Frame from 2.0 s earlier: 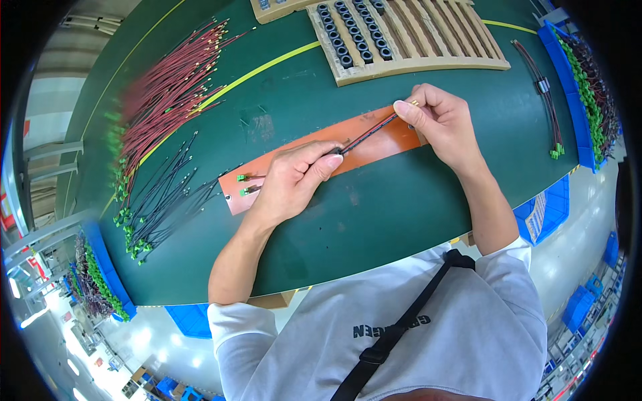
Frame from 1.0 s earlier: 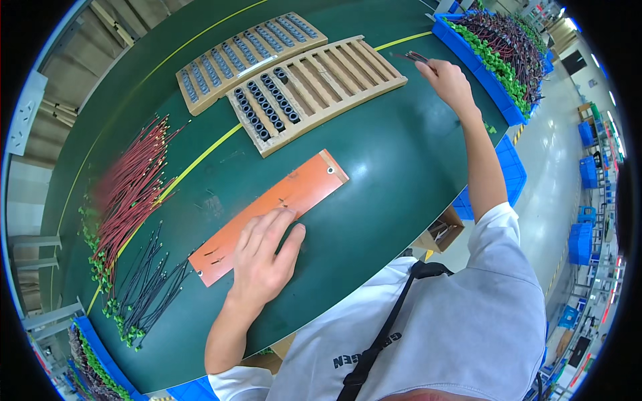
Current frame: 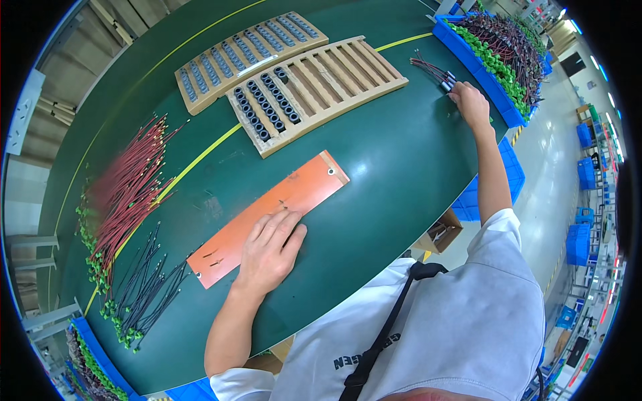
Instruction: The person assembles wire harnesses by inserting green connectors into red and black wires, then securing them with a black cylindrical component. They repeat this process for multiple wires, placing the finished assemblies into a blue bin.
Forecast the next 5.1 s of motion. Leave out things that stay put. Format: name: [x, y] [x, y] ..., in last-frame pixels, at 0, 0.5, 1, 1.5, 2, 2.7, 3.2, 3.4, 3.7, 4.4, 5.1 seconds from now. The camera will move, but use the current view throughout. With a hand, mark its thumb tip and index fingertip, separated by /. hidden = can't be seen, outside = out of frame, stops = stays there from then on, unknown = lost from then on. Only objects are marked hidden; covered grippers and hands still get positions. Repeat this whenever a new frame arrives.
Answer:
red and black wire pair with green connectors: hidden hidden hidden [140, 263] [94, 275] [127, 225] [70, 242] [48, 261] [39, 280] [263, 227] [242, 231]
black cylindrical ferrite core: [285, 79] [285, 79] hidden hidden hidden [295, 71] [296, 69] [296, 69] [294, 69] [301, 144] [285, 158]
left hand: [295, 238]/[299, 229] [297, 237]/[302, 226] [227, 261]/[228, 252] [132, 258]/[131, 256] [94, 270]/[91, 264] [137, 216]/[136, 212] [70, 232]/[68, 227] [43, 257]/[41, 251] [32, 277]/[27, 270] [273, 225]/[271, 216] [259, 219]/[260, 211]
right hand: [451, 95]/[456, 93] [420, 77]/[424, 71] [289, 72]/[295, 64] [289, 62]/[294, 54] [293, 59]/[296, 50] [287, 68]/[296, 62] [286, 68]/[295, 62] [286, 68]/[295, 62] [286, 67]/[289, 58] [316, 123]/[298, 131] [299, 145]/[282, 135]

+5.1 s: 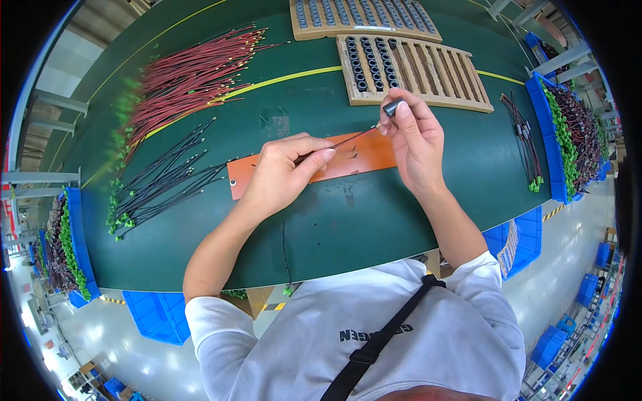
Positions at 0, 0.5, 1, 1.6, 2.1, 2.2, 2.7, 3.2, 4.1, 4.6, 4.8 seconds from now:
red and black wire pair with green connectors: [306, 156] [303, 154] [314, 163] [331, 155] [346, 148] [334, 154] [330, 148] [336, 143] stops
black cylindrical ferrite core: [394, 107] [385, 114] [352, 139] [413, 101] [333, 151] [319, 162] [307, 160] [307, 157] [306, 158] [306, 159] [304, 163]
left hand: [329, 153]/[331, 147] [323, 152]/[328, 144] [335, 160]/[334, 128] [307, 174]/[318, 180] [278, 189]/[282, 177] [278, 190]/[281, 180] [241, 172]/[247, 158] [243, 172]/[229, 140] [256, 188]/[250, 174] [251, 183]/[250, 172] [252, 181]/[251, 172]
right hand: [403, 106]/[389, 91] [391, 115]/[381, 97] [356, 141]/[359, 101] [430, 92]/[404, 89] [346, 138]/[318, 140] [331, 147]/[304, 151] [316, 146]/[297, 153] [317, 143]/[299, 148] [315, 145]/[298, 151] [315, 146]/[299, 153] [312, 151]/[297, 157]

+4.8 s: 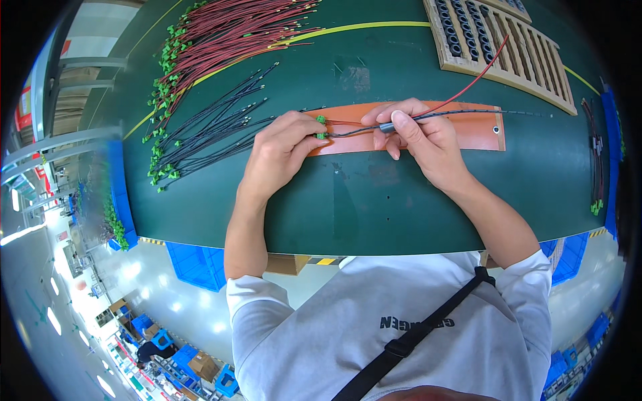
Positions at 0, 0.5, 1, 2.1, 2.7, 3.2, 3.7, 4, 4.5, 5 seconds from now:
red and black wire pair with green connectors: [424, 115] [407, 111] [345, 120] [356, 91] [354, 99] [357, 108] [360, 123] [376, 130] [404, 126] [403, 128]
black cylindrical ferrite core: [387, 127] [383, 126] [372, 138] [382, 127] [381, 127] [379, 129] [382, 127] [378, 127] [391, 126] [388, 128]
left hand: [320, 138]/[320, 128] [326, 141]/[318, 106] [343, 137]/[361, 110] [357, 140]/[347, 130] [356, 138]/[347, 134] [352, 142]/[350, 140] [378, 138]/[376, 125] [389, 136]/[385, 114] [420, 133]/[422, 131] [419, 128]/[421, 128]
right hand: [399, 115]/[379, 119] [380, 129]/[365, 113] [364, 147]/[364, 136] [377, 108]/[381, 120] [375, 106]/[380, 117] [375, 114]/[377, 119] [390, 116]/[382, 117] [432, 111]/[428, 106] [456, 113]/[448, 107] [448, 120]/[443, 120]

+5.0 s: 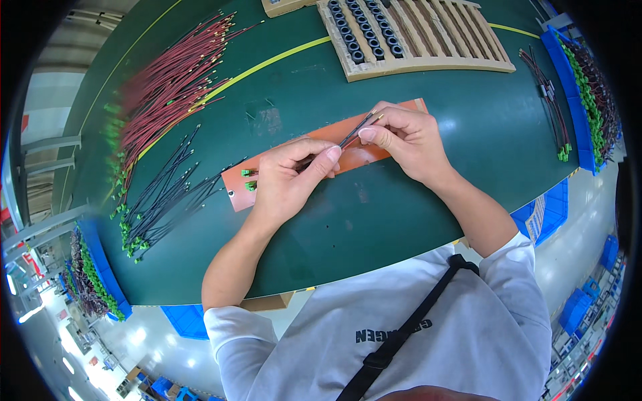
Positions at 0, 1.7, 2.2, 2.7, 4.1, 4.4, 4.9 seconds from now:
red and black wire pair with green connectors: [319, 158] [324, 154] [344, 146] [355, 142] [357, 133] [344, 172] [341, 156]
black cylindrical ferrite core: [306, 162] [327, 153] [350, 144] [356, 142] [348, 133] [331, 167] [336, 157]
left hand: [335, 153]/[340, 150] [321, 157]/[306, 137] [346, 149]/[341, 126] [367, 130]/[366, 113] [350, 132]/[352, 126] [337, 173]/[343, 150] [339, 166]/[344, 154]
right hand: [361, 135]/[358, 136] [372, 136]/[385, 137] [386, 131]/[399, 134] [410, 115]/[421, 123] [406, 107]/[416, 111] [409, 133]/[429, 129] [394, 105]/[408, 116]

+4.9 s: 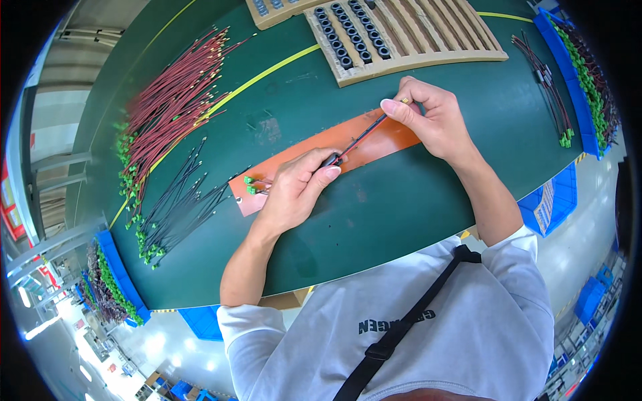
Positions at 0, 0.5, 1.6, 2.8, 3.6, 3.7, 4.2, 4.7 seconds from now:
red and black wire pair with green connectors: [333, 159] [324, 155] [543, 83] stops
black cylindrical ferrite core: [331, 160] [325, 154] [538, 78] [542, 82] stops
red and black wire pair with green connectors: hidden hidden hidden hidden [163, 122] [166, 125] [140, 125] [77, 167]
black cylindrical ferrite core: [369, 2] [369, 2] [369, 2] outside outside stops
left hand: [336, 168]/[341, 156] [330, 165]/[307, 119] [366, 188]/[371, 181] [163, 145]/[165, 131] [163, 130]/[167, 119] [166, 131]/[170, 120] [141, 126]/[141, 122] [66, 174]/[65, 171]
right hand: [384, 105]/[399, 115] [372, 122]/[359, 116] [533, 81]/[537, 75] outside outside stops

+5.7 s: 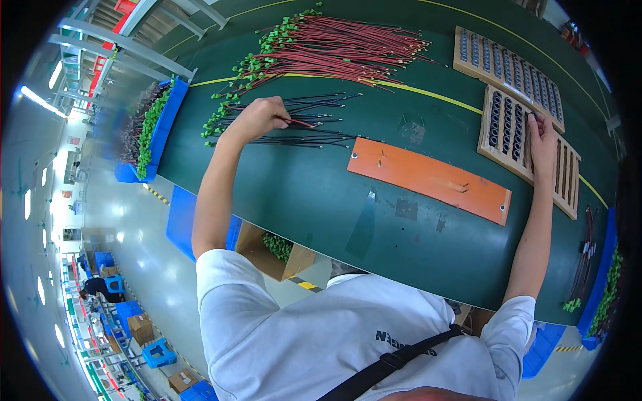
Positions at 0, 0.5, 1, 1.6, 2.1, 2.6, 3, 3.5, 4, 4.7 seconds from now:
red and black wire pair with green connectors: [284, 119] [196, 83] [390, 136] [447, 200] [449, 197] [448, 197] [438, 180] [440, 188] [448, 198] [466, 196]
black cylindrical ferrite core: [538, 120] [539, 122] [500, 177] [468, 207] [478, 203] [472, 206] [503, 186] [500, 188] [478, 201] [447, 195]
left hand: [284, 125]/[290, 115] [200, 79]/[200, 72] [382, 136]/[388, 133] [444, 199]/[440, 207] [446, 197]/[446, 205] [446, 200]/[445, 203] [439, 184]/[439, 180] [440, 192]/[443, 185] [447, 199]/[450, 203] [411, 203]/[413, 204]
right hand: [532, 116]/[534, 114] [533, 116]/[535, 115] [491, 178]/[484, 158] [464, 194]/[448, 186] [473, 188]/[459, 178] [467, 191]/[455, 197] [518, 179]/[499, 179] [513, 180]/[494, 180] [480, 197]/[468, 184] [440, 192]/[432, 189]

